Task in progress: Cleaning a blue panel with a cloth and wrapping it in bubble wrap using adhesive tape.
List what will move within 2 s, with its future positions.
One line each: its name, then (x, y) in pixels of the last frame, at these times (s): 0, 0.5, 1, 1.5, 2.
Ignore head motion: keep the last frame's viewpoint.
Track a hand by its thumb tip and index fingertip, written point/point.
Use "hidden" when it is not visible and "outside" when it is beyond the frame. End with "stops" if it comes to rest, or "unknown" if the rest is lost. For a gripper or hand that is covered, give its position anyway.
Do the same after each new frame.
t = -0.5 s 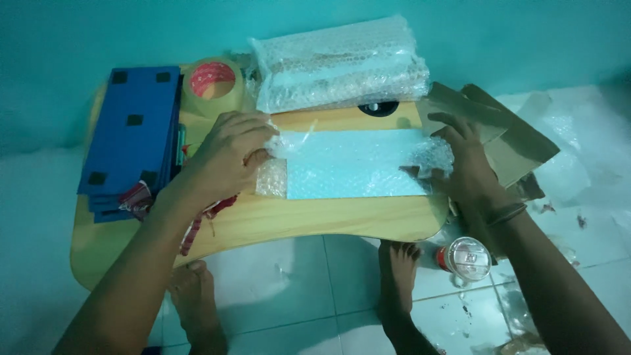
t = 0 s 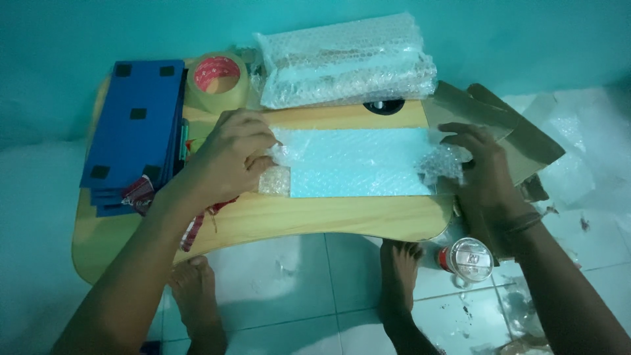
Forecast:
left hand: (278, 157)/(261, 162) (262, 155)/(277, 139) (257, 155)/(280, 136) (254, 143)/(271, 126) (299, 173)/(305, 169)
right hand: (435, 171)/(440, 143) (460, 176)/(456, 139) (462, 161)/(458, 143) (474, 165)/(463, 146) (386, 179)/(389, 156)

